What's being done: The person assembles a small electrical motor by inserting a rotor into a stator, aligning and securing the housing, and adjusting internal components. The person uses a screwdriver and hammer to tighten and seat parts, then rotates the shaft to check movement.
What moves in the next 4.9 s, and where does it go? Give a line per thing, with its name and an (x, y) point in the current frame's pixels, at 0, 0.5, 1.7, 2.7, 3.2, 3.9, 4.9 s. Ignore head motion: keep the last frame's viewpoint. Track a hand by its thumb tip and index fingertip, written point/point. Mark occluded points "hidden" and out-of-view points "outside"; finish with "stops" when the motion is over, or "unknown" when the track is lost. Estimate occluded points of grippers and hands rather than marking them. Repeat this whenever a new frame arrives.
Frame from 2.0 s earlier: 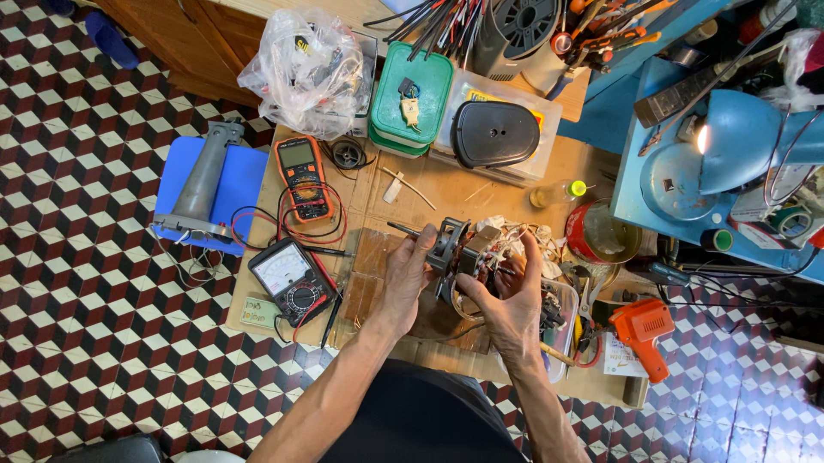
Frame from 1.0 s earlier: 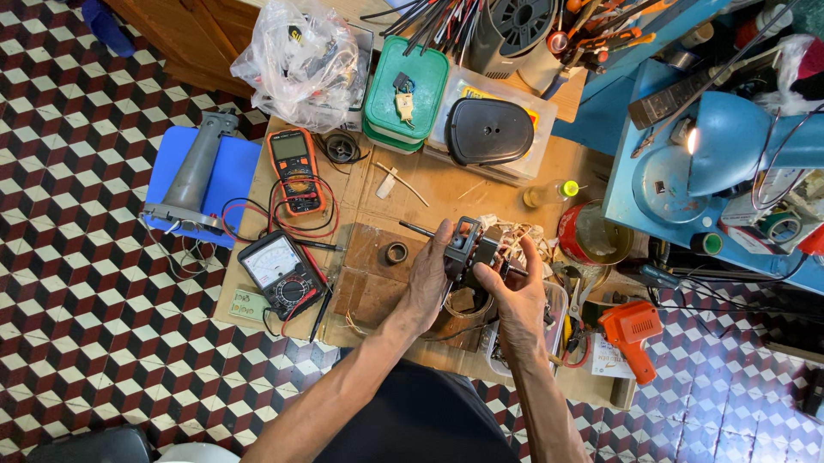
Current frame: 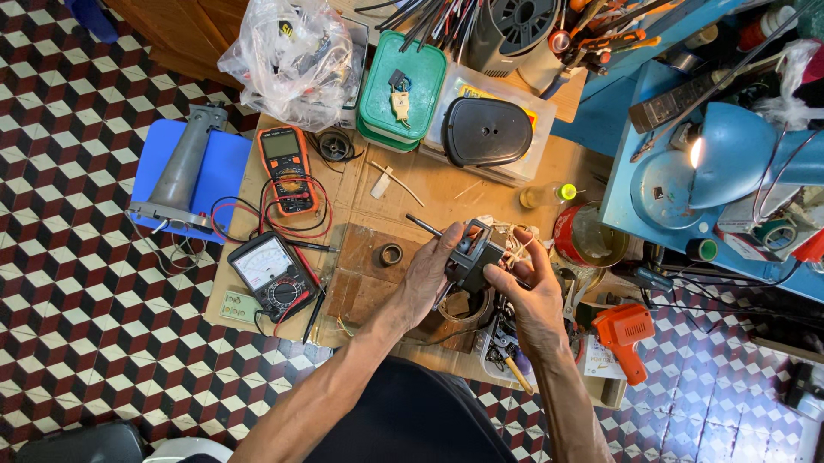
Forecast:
motor stator with rotor shaft and wires: (476, 257) (448, 257) (429, 252) (404, 248) (360, 252) (310, 264) (432, 322)
motor end cover with black gearbox: hidden (529, 326) (529, 326) (529, 326) (529, 326) (529, 326) (516, 310)
left hand: (453, 226)/(481, 233) (420, 228)/(450, 242) (417, 222)/(438, 237) (380, 232)/(412, 229) (329, 238)/(369, 231) (272, 246)/(323, 230) (414, 319)/(444, 303)
right hand: (489, 271)/(514, 230) (444, 285)/(498, 233) (431, 275)/(468, 248) (438, 355)/(457, 326) (453, 372)/(464, 354) (435, 348)/(444, 325) (505, 322)/(533, 301)

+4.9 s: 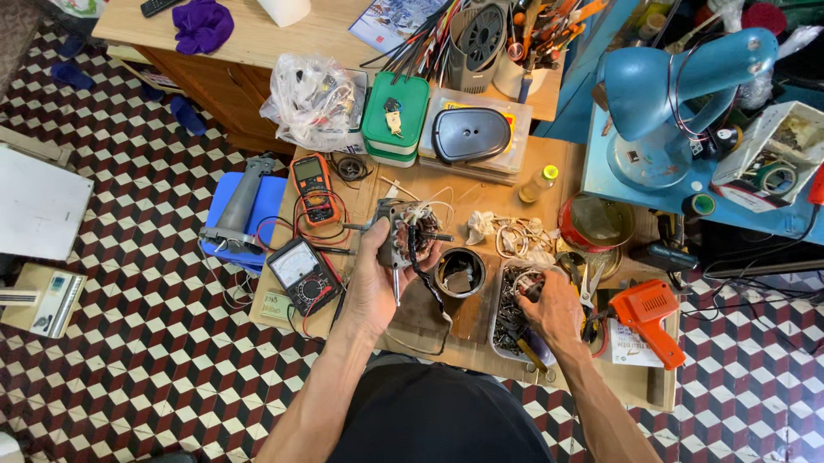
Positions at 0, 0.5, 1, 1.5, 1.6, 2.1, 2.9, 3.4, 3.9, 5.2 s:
motor stator with rotor shaft and wires: (406, 235) (418, 146) outside (376, 134) (374, 146) (369, 257) (381, 266) (392, 264) stops
motor end cover with black gearbox: (529, 286) (532, 273) (523, 265) (525, 268) (485, 260) (516, 364) (551, 315) (529, 276) (585, 286) (617, 288)
left hand: (383, 220)/(414, 221) (370, 130)/(423, 122) outside (316, 105)/(384, 100) (321, 124)/(381, 122) (356, 243)/(369, 248) (386, 252)/(373, 269) (490, 351)/(492, 331) (485, 287)/(501, 287) (466, 256)/(481, 258)
right hand: (520, 298)/(545, 276) (569, 268)/(548, 262) (550, 252)/(522, 254) (562, 247)/(510, 242) (514, 238)/(467, 239) (547, 335)/(513, 332) (577, 297)/(547, 294) (564, 256)/(533, 262) (613, 275)/(602, 256) (650, 290)/(634, 260)

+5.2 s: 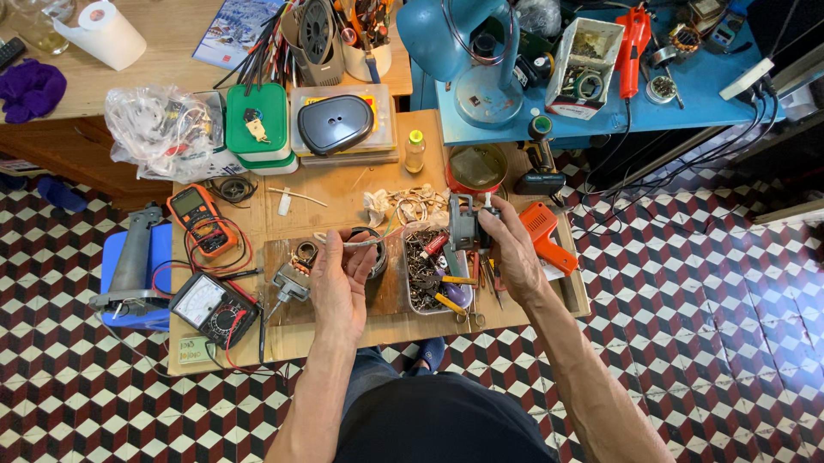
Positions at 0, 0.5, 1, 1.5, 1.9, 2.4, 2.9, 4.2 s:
motor end cover with black gearbox: (467, 224) (447, 225) (427, 229) (404, 238) (402, 233) (399, 240) (398, 233) (393, 276)
left hand: (329, 237)/(347, 236) (352, 224)/(369, 229) (362, 223)/(376, 230) (372, 219)/(383, 231) (373, 220)/(384, 238) (369, 217)/(381, 236) (365, 222)/(375, 230) (374, 421)/(371, 414)
right hand: (486, 214)/(479, 197) (465, 210)/(450, 210) (435, 222)/(442, 210) (412, 226)/(418, 216) (413, 224)/(412, 219) (410, 226)/(409, 226) (408, 224)/(407, 220) (396, 277)/(409, 264)

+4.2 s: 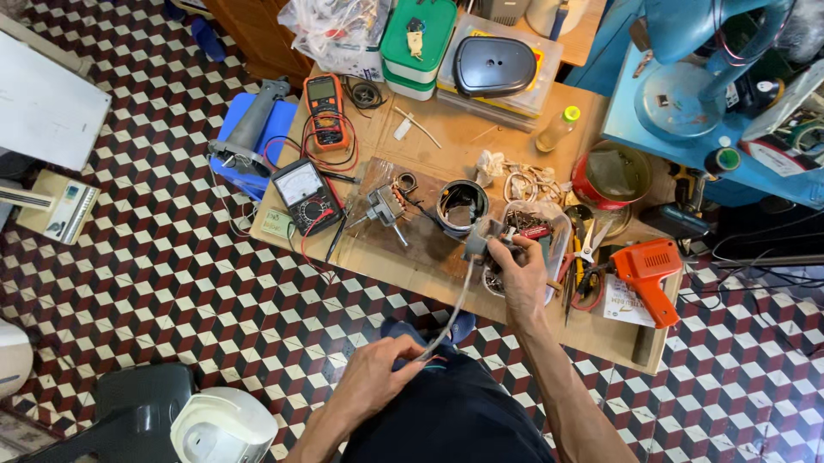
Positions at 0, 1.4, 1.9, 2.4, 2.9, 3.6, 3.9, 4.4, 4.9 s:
motor stator with rotor shaft and wires: (388, 203) (377, 203) (372, 172) (409, 104) (438, 81) (456, 74) (457, 71) (476, 54) (481, 46)
motor end cover with black gearbox: (489, 242) (423, 251) (435, 219) (483, 160) (508, 145) (519, 125) (530, 127) (544, 129) (553, 124)
left hand: (423, 363)/(421, 356) (391, 194)/(376, 215) (380, 177)/(382, 187) (424, 131)/(429, 125) (447, 113)/(442, 108) (480, 109)/(455, 94) (480, 109)/(455, 93) (510, 106)/(470, 73) (518, 103)/(478, 61)
right hand: (495, 244)/(509, 238) (416, 266)/(437, 241) (429, 239)/(452, 211) (473, 182)/(512, 148) (508, 153)/(533, 131) (515, 137)/(550, 119) (530, 138)/(561, 123) (570, 141)/(581, 121) (574, 139)/(588, 119)

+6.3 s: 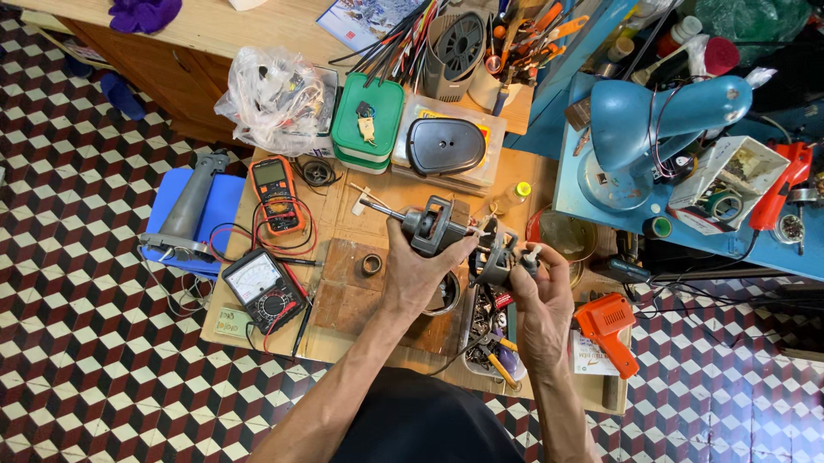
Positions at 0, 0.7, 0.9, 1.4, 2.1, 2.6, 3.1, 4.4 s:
motor stator with rotor shaft and wires: (440, 226) (483, 217) (499, 206) (522, 188) (464, 198) (438, 214) (423, 237) (426, 254)
motor end cover with black gearbox: (507, 258) (519, 260) (527, 256) (531, 235) (502, 232) (490, 235) (439, 246) (422, 280)
left hand: (475, 245)/(426, 217) (514, 240)/(456, 201) (522, 232)/(468, 182) (538, 207)/(500, 162) (474, 207)/(457, 185) (444, 219)/(436, 200) (398, 217)/(427, 223) (412, 228)/(443, 250)
right hand: (519, 272)/(532, 246) (544, 265)/(530, 245) (546, 260)/(530, 238) (542, 233)/(522, 216) (517, 242)/(524, 227) (484, 251)/(511, 224) (466, 272)/(496, 231) (489, 214)/(489, 205)

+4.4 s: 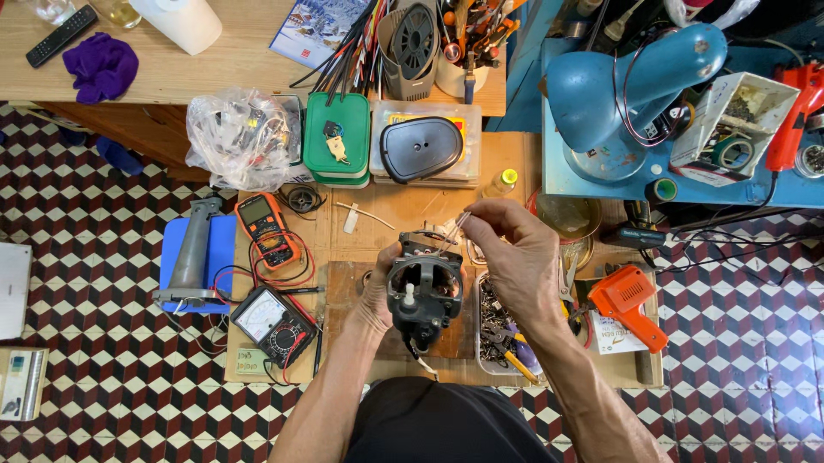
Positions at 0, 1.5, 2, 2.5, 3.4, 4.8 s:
motor stator with rotor shaft and wires: (422, 264) (434, 249) (440, 250) (435, 250) stops
motor end cover with black gearbox: (424, 291) (434, 273) (441, 272) (435, 272) (430, 277) (431, 281)
left hand: (401, 243)/(440, 254) (403, 224)/(453, 232) (411, 224)/(455, 234) (405, 224)/(451, 236) (402, 227)/(446, 237) (403, 229)/(436, 238)
right hand: (465, 222)/(464, 210) (502, 223)/(510, 223) (491, 229)/(495, 226) (492, 240)/(477, 241) (478, 239)/(472, 234) (479, 270)/(477, 259)

